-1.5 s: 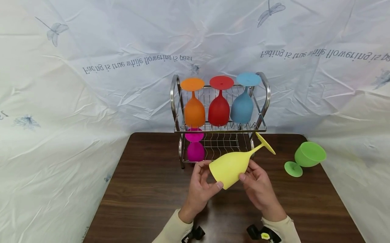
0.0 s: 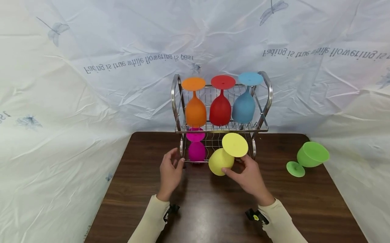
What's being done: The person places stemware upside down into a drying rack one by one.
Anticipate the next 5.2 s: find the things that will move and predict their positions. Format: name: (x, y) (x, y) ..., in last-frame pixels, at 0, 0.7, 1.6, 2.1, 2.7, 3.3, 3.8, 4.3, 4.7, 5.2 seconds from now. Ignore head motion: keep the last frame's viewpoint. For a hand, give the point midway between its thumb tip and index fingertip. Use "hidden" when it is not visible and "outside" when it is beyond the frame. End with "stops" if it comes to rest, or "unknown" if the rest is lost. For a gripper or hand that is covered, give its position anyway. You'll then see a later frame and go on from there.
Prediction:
yellow plastic goblet: (224, 157) (219, 155) (217, 147) stops
right hand: (228, 161) (221, 157) (221, 149) (220, 146) (220, 147) (228, 146) (244, 148) (288, 153) (324, 156) (329, 156)

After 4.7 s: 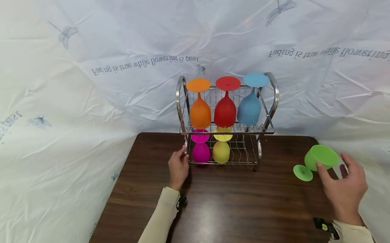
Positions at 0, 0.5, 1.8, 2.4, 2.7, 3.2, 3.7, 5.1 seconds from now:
green plastic goblet: (316, 161) (317, 161) (311, 158) (296, 161) (281, 166) (266, 165) (252, 166) (237, 170)
left hand: (187, 151) (187, 151) (187, 152) (187, 152) (187, 154) (195, 158) (215, 164) (226, 171)
right hand: (334, 159) (338, 160) (321, 159) (304, 161) (288, 165) (267, 166) (249, 169) (235, 178)

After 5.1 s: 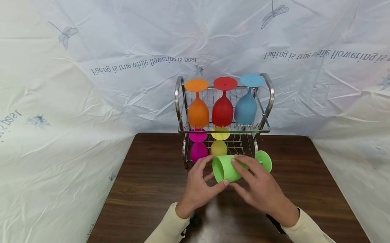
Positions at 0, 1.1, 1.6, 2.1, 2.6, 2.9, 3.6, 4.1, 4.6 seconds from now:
green plastic goblet: (235, 167) (239, 161) (241, 161) (244, 158) (247, 154) (247, 154) (244, 153) (242, 150) (239, 146)
left hand: (224, 168) (222, 168) (223, 168) (215, 163) (196, 156) (190, 154) (186, 151) stops
right hand: (233, 174) (247, 165) (245, 165) (249, 161) (251, 157) (251, 156) (248, 155) (247, 151) (244, 147)

